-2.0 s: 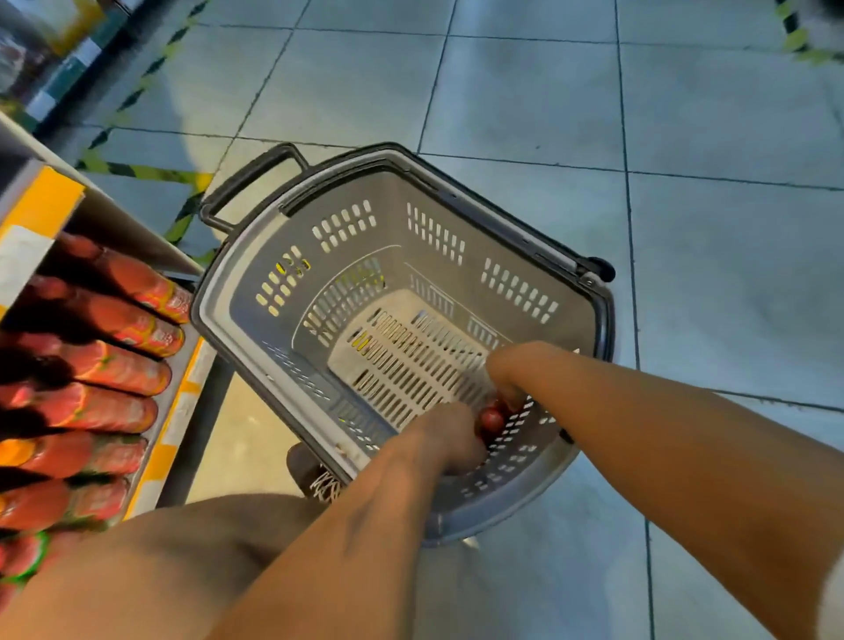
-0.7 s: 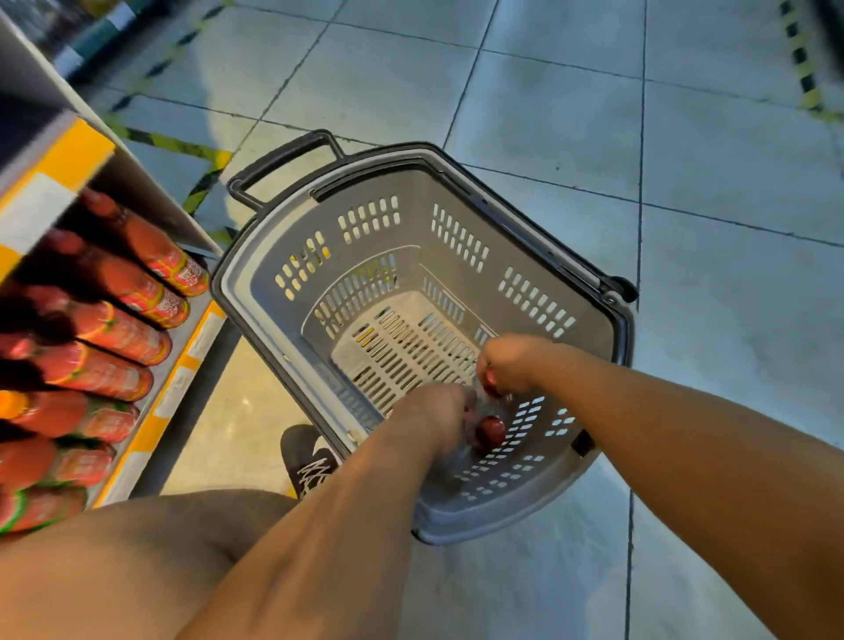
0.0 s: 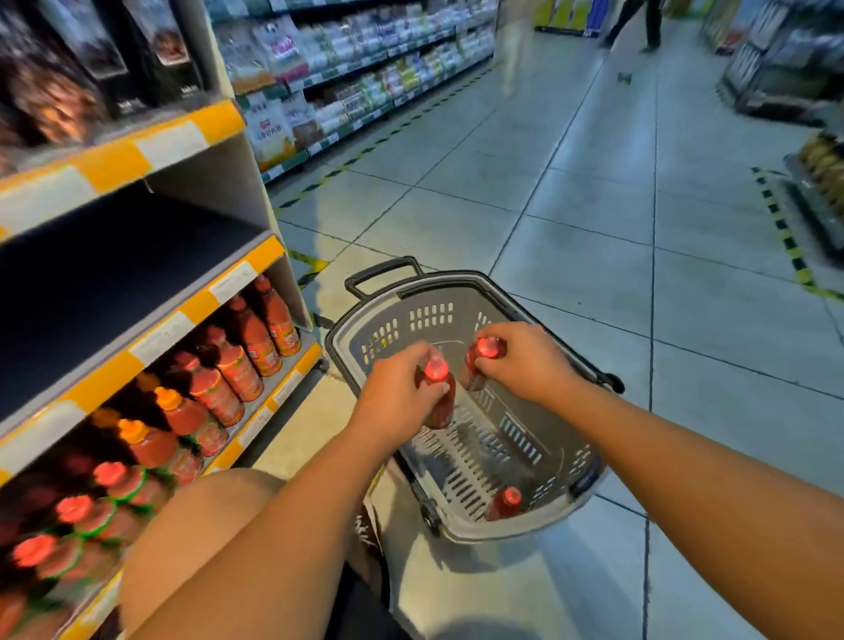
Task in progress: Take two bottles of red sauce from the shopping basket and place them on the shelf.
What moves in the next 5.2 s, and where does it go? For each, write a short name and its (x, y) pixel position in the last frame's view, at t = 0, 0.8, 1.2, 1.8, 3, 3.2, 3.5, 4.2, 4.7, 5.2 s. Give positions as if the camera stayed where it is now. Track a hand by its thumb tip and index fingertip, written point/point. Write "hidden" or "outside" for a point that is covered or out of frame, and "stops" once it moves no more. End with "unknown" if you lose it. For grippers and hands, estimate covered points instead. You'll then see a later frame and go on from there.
red-capped red sauce bottle: (438, 393) outside outside outside outside outside outside outside outside outside
red-capped red sauce bottle: (479, 363) outside outside outside outside outside outside outside outside outside
left hand: (446, 382)/(441, 365) outside unknown
right hand: (483, 363)/(475, 350) outside/(52, 312) outside outside outside outside outside outside outside outside

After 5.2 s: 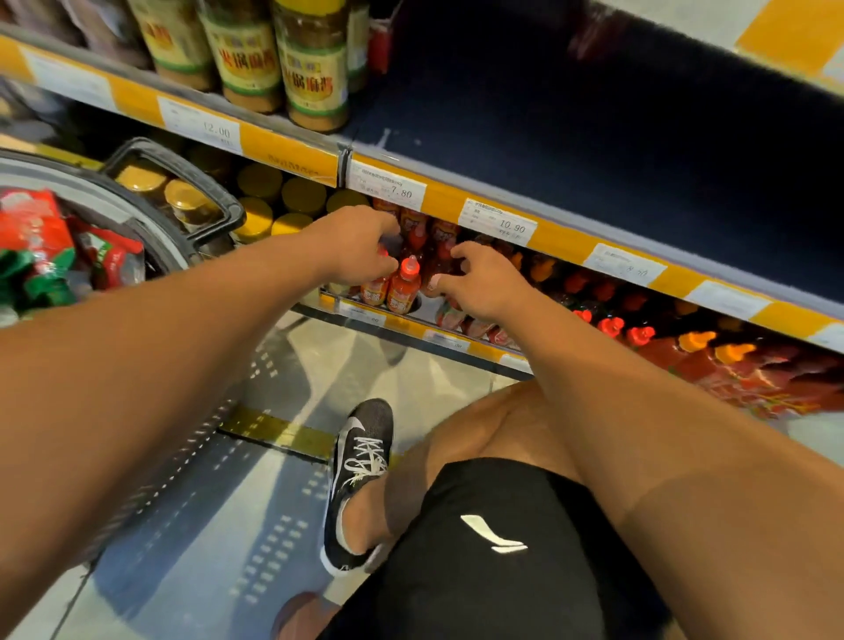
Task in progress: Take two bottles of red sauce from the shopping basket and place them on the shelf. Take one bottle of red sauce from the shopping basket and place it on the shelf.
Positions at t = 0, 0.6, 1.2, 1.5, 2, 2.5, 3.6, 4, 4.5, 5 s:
red-capped red sauce bottle: hidden hidden outside outside outside outside outside outside (684, 297) (460, 286)
left hand: (396, 259)/(397, 226) (742, 252)/(766, 188) outside outside outside outside outside outside (416, 196)/(412, 158) (392, 199)/(386, 171)
right hand: (432, 275)/(454, 245) (827, 319)/outside outside outside outside outside outside outside (689, 258)/(695, 268) (466, 270)/(480, 276)

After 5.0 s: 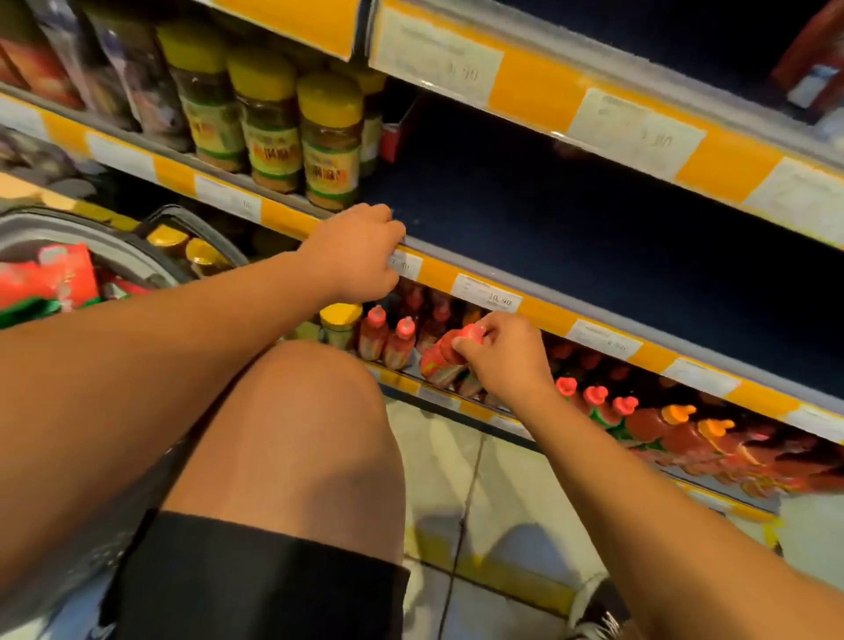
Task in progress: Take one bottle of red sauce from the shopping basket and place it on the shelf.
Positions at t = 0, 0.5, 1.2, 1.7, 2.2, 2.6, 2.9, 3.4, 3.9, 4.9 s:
red-capped red sauce bottle: (448, 354) (417, 352) stops
left hand: (391, 271)/(388, 246) (388, 271)/(393, 241) (393, 265)/(399, 228) (394, 263)/(400, 225) (395, 262)/(401, 223) (395, 261)/(402, 221) (395, 262)/(402, 220) (394, 270)/(400, 229) (393, 273)/(396, 238) (353, 263)/(346, 214)
right hand: (455, 337)/(468, 343) (419, 340)/(441, 344) (415, 342)/(436, 347) (407, 321)/(408, 307) (400, 320)/(406, 317) (399, 325)/(404, 327) (398, 327)/(402, 324) (444, 338)/(449, 317) (457, 349)/(462, 347) (423, 329)/(435, 283)

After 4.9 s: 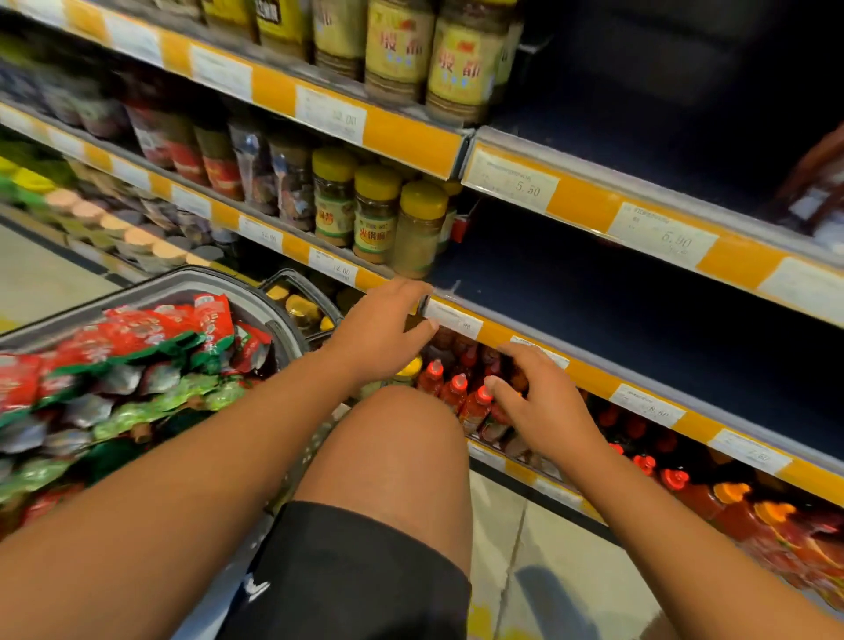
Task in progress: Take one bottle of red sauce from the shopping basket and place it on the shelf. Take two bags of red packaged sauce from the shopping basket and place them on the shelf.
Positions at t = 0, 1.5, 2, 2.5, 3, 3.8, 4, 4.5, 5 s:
red sauce pouch with green spout: hidden outside outside outside (218, 115) (631, 46) (617, 69) (606, 76) (602, 65)
red sauce pouch with green spout: hidden (172, 315) (162, 305) (175, 272) (544, 120) (732, 91) (705, 109) (685, 126) (688, 120)
left hand: (434, 319)/(430, 283) (16, 438)/outside outside outside (188, 71)/(136, 20) (634, 1)/outside (594, 60)/outside (585, 119)/(564, 87) (584, 107)/(566, 41)
right hand: (486, 376)/(496, 340) (180, 369)/(141, 329) (162, 348)/(164, 351) (192, 247)/(192, 241) (586, 77)/(607, 18) (782, 37)/outside (718, 95)/(776, 14) (659, 164)/(685, 141) (659, 164)/(686, 137)

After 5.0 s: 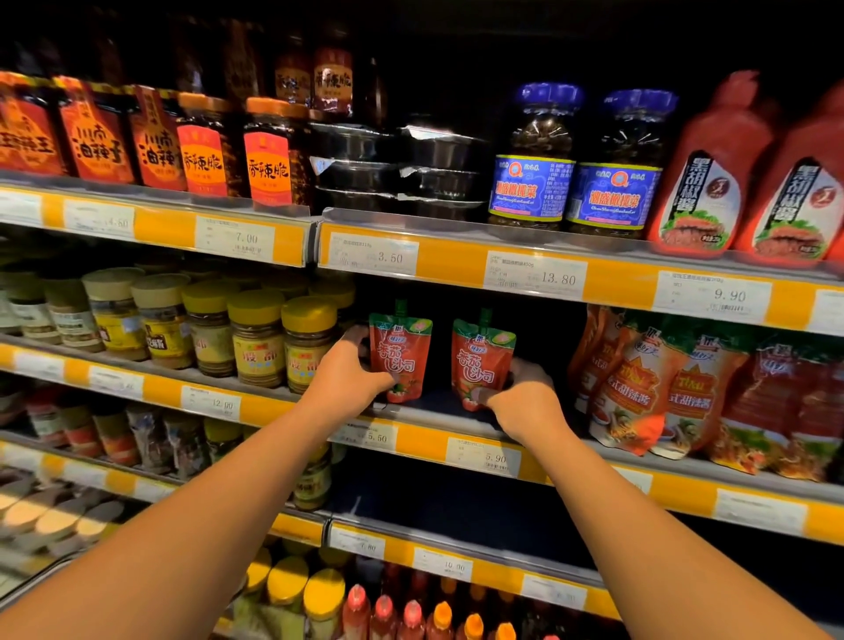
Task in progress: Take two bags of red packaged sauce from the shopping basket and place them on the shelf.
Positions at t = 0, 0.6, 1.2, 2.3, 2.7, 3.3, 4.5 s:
red sauce pouch with green spout: (400, 355) (403, 349) (419, 329) (410, 313) (410, 310) (402, 311) (402, 311)
red sauce pouch with green spout: (480, 363) (478, 357) (471, 336) (439, 316) stops
left hand: (400, 375)/(379, 333) (402, 369)/(384, 331) (412, 335)/(396, 308) (420, 311)/(390, 281) (416, 308)/(384, 282) (412, 339)/(402, 318) outside
right hand: (471, 396)/(487, 369) (466, 392)/(483, 366) (463, 366)/(472, 342) (428, 348)/(434, 331) (434, 343)/(439, 333) (450, 353)/(469, 323) outside/(90, 578)

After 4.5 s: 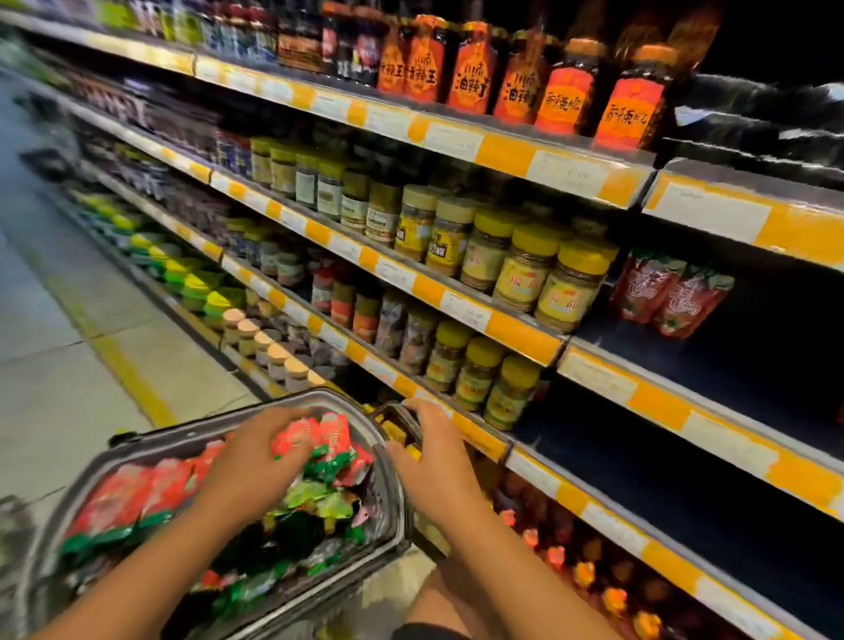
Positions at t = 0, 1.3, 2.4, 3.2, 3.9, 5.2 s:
red sauce pouch with green spout: hidden (213, 448) (218, 447) (252, 436) (340, 391) (685, 321)
red sauce pouch with green spout: hidden (296, 431) (299, 429) (327, 429) (418, 445) (782, 373)
left hand: (316, 440)/(319, 416) (258, 478)/(258, 437) (247, 482)/(257, 440) (238, 443)/(245, 444) (327, 376)/(319, 385) (672, 296)/(678, 276)
right hand: (387, 433)/(400, 396) (308, 480)/(292, 437) (316, 416)/(311, 409) (333, 430)/(337, 415) (433, 433)/(440, 445) (811, 361)/(816, 348)

